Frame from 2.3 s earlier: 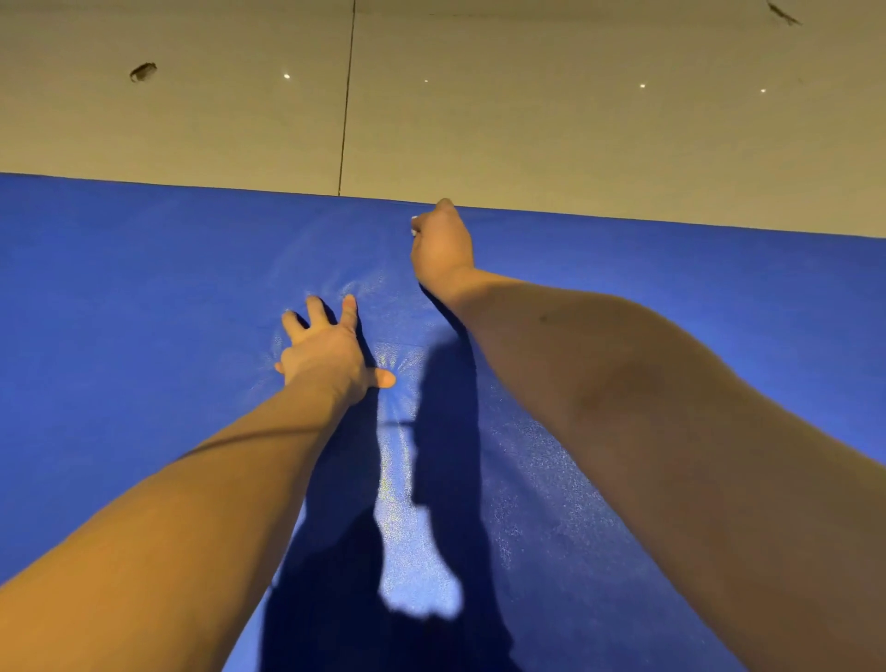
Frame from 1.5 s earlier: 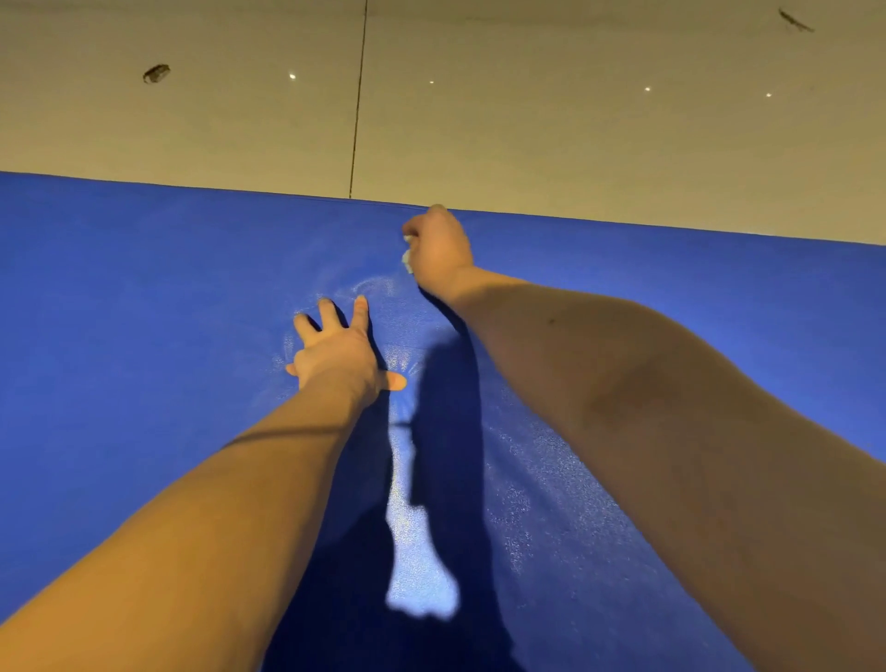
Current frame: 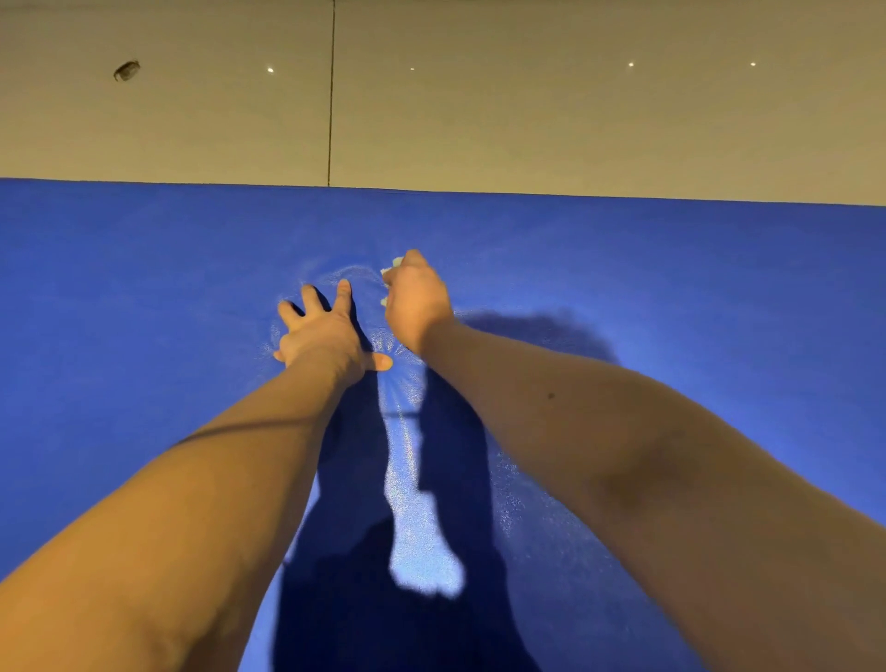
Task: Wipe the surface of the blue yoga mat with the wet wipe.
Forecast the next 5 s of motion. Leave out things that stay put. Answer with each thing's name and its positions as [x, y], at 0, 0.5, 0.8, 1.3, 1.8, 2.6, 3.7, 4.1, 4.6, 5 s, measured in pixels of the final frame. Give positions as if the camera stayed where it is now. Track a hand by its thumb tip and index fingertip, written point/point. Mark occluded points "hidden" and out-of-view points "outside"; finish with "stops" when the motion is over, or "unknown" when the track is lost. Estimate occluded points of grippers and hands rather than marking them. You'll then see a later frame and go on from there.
crumpled white wet wipe: [390, 273] [496, 255] [407, 273] [491, 266] [473, 290] [474, 310] [478, 346] [428, 379] [389, 413] [492, 389]
left hand: [390, 365]/[343, 280] [392, 365]/[343, 279] [390, 366]/[342, 280] [392, 365]/[342, 281] [389, 362]/[339, 296] [393, 438]/[338, 352] [383, 450]/[336, 380] [388, 487]/[335, 398] [381, 499]/[331, 419] [385, 530]/[332, 432]
right hand: [393, 286]/[391, 271] [501, 266]/[496, 264] [411, 290]/[409, 300] [490, 280]/[484, 275] [489, 300]/[478, 295] [496, 320]/[490, 319] [475, 372]/[470, 360] [450, 390]/[440, 377] [405, 429]/[398, 423] [510, 411]/[498, 412]

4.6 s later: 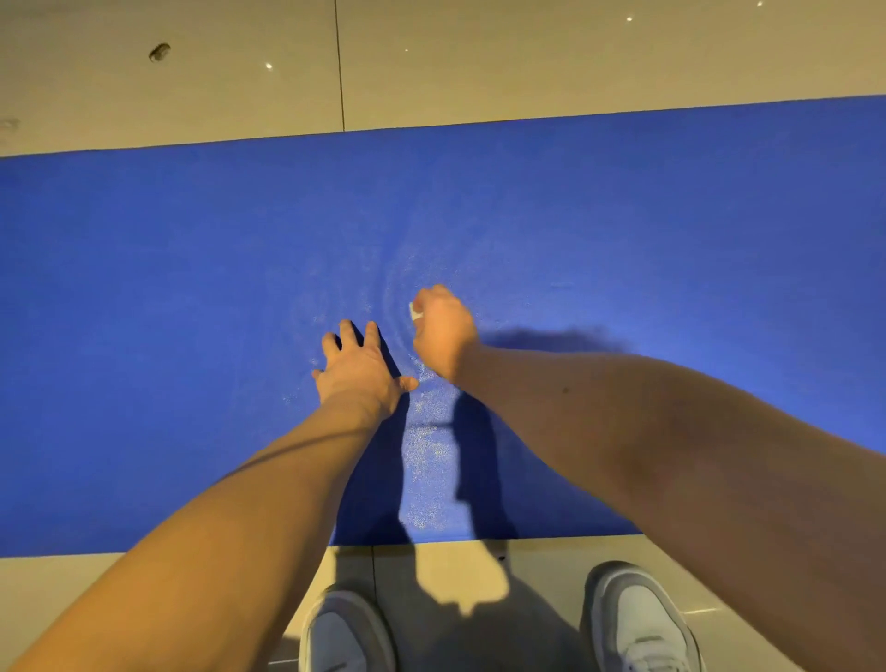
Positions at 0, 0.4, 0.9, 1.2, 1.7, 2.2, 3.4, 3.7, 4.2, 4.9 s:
crumpled white wet wipe: [415, 312] [502, 285] [421, 323] [501, 308] [412, 341] [489, 327] [385, 382] [478, 371] [404, 419] [508, 412]
left hand: [414, 382]/[367, 322] [420, 407]/[368, 332] [422, 407]/[369, 331] [417, 406]/[368, 339] [412, 436]/[365, 357] [412, 434]/[365, 356] [392, 463]/[355, 385] [394, 489]/[348, 406] [395, 486]/[349, 404] [392, 503]/[342, 426]
right hand: [430, 325]/[423, 321] [519, 302]/[509, 304] [429, 342]/[427, 333] [514, 320]/[511, 327] [422, 363]/[419, 345] [490, 353]/[487, 348] [402, 405]/[392, 402] [503, 400]/[493, 388] [411, 444]/[402, 436] [518, 426]/[515, 423]

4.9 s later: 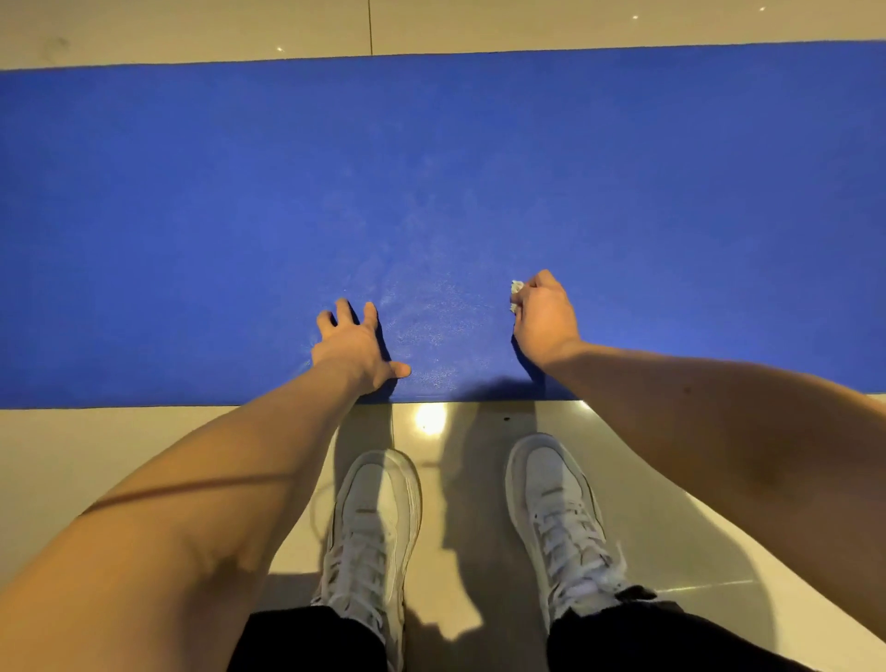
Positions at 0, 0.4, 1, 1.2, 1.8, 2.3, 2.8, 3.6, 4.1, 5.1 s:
crumpled white wet wipe: [516, 295] [414, 321] [497, 300] [426, 331] [447, 355] [506, 367] [422, 397] [412, 377] [453, 348] [430, 332]
left hand: [411, 369]/[368, 304] [409, 368]/[368, 302] [410, 368]/[367, 300] [410, 369]/[368, 300] [411, 369]/[369, 299] [411, 367]/[369, 298] [404, 369]/[369, 299] [370, 370]/[323, 307] [368, 369]/[321, 304] [415, 327]/[404, 319]
right hand: [525, 308]/[522, 306] [433, 334]/[427, 328] [499, 320]/[497, 324] [438, 341]/[431, 344] [464, 375]/[460, 385] [519, 385]/[521, 391] [445, 399]/[437, 403] [425, 376]/[425, 386] [461, 361]/[464, 371] [445, 312]/[442, 313]

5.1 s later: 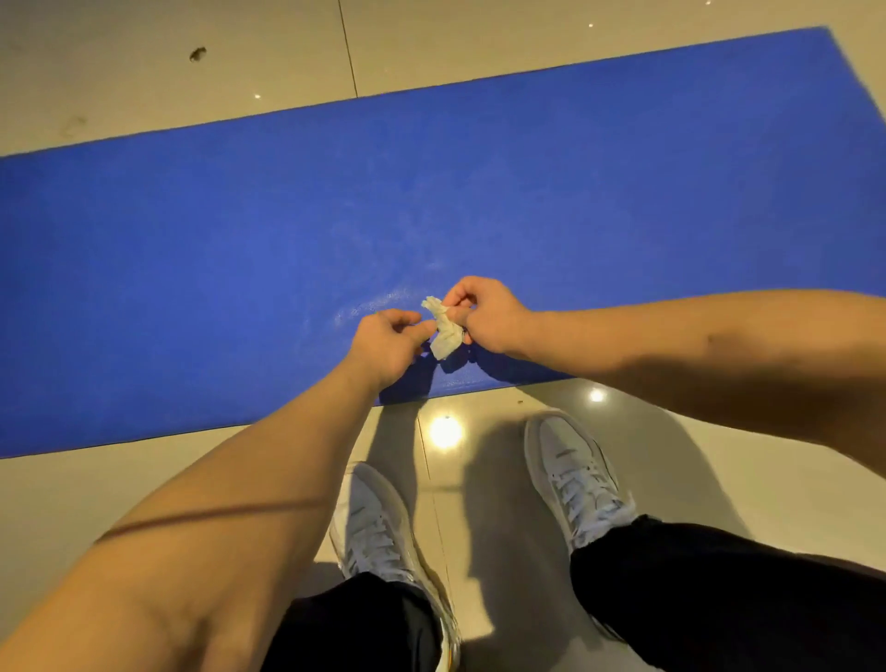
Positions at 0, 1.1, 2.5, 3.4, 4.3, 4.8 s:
crumpled white wet wipe: [443, 330] [348, 341] [349, 391] [383, 377] [396, 348] [363, 346]
left hand: [430, 327]/[418, 323] [339, 353]/[320, 345] [329, 392]/[288, 349] [341, 382]/[305, 341] [358, 391]/[320, 336] [356, 390]/[318, 335]
right hand: [453, 311]/[451, 312] [356, 372]/[358, 334] [372, 394]/[372, 398] [408, 375]/[395, 376] [414, 348]/[418, 349] [388, 352]/[377, 359]

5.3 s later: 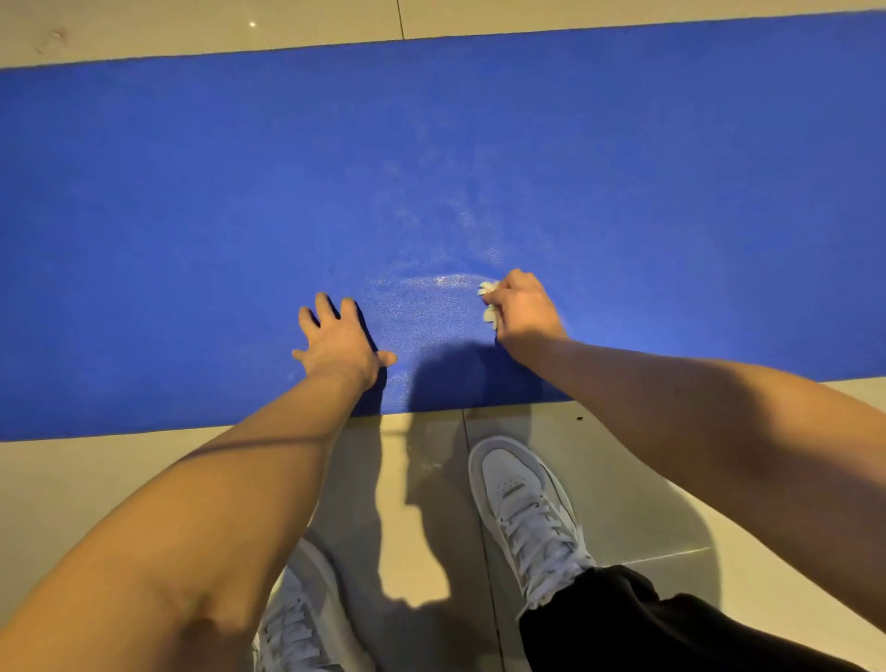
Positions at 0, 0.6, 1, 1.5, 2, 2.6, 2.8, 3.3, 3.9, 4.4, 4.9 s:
crumpled white wet wipe: [490, 302] [414, 318] [500, 276] [416, 294] [469, 265] [458, 251] [487, 240] [404, 254] [415, 234] [482, 206] [380, 229]
left hand: [393, 355]/[347, 308] [393, 361]/[346, 310] [395, 361]/[346, 313] [393, 359]/[344, 311] [379, 327]/[335, 282] [378, 333]/[337, 276] [378, 334]/[337, 280] [385, 316]/[339, 279] [384, 291]/[342, 234] [385, 292]/[344, 242] [383, 258]/[339, 235]
right hand: [504, 309]/[491, 311] [437, 322]/[427, 320] [498, 284]/[499, 288] [436, 304]/[427, 303] [484, 262]/[475, 261] [476, 255]/[471, 263] [496, 243]/[489, 249] [425, 265]/[417, 266] [438, 257]/[427, 258] [488, 206]/[493, 226] [415, 260]/[397, 248]

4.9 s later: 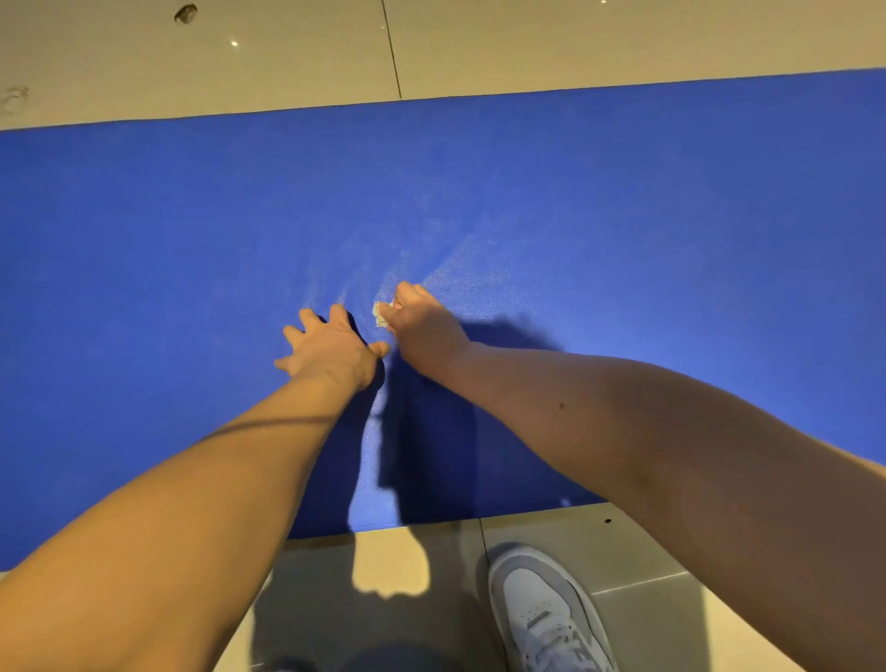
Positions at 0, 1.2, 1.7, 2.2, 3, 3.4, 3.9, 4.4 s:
crumpled white wet wipe: [382, 314] [481, 246] [382, 269] [431, 228] [433, 204] [431, 196] [402, 195] [434, 185]
left hand: [386, 346]/[336, 319] [387, 338]/[337, 274] [379, 296]/[336, 252] [382, 301]/[336, 232] [390, 280]/[340, 207] stops
right hand: [421, 345]/[401, 335] [496, 251]/[490, 255] [423, 291]/[410, 284] [446, 243]/[438, 234] [449, 210]/[441, 212] [447, 203]/[442, 210] [420, 214]/[409, 212] [457, 178]/[445, 199]

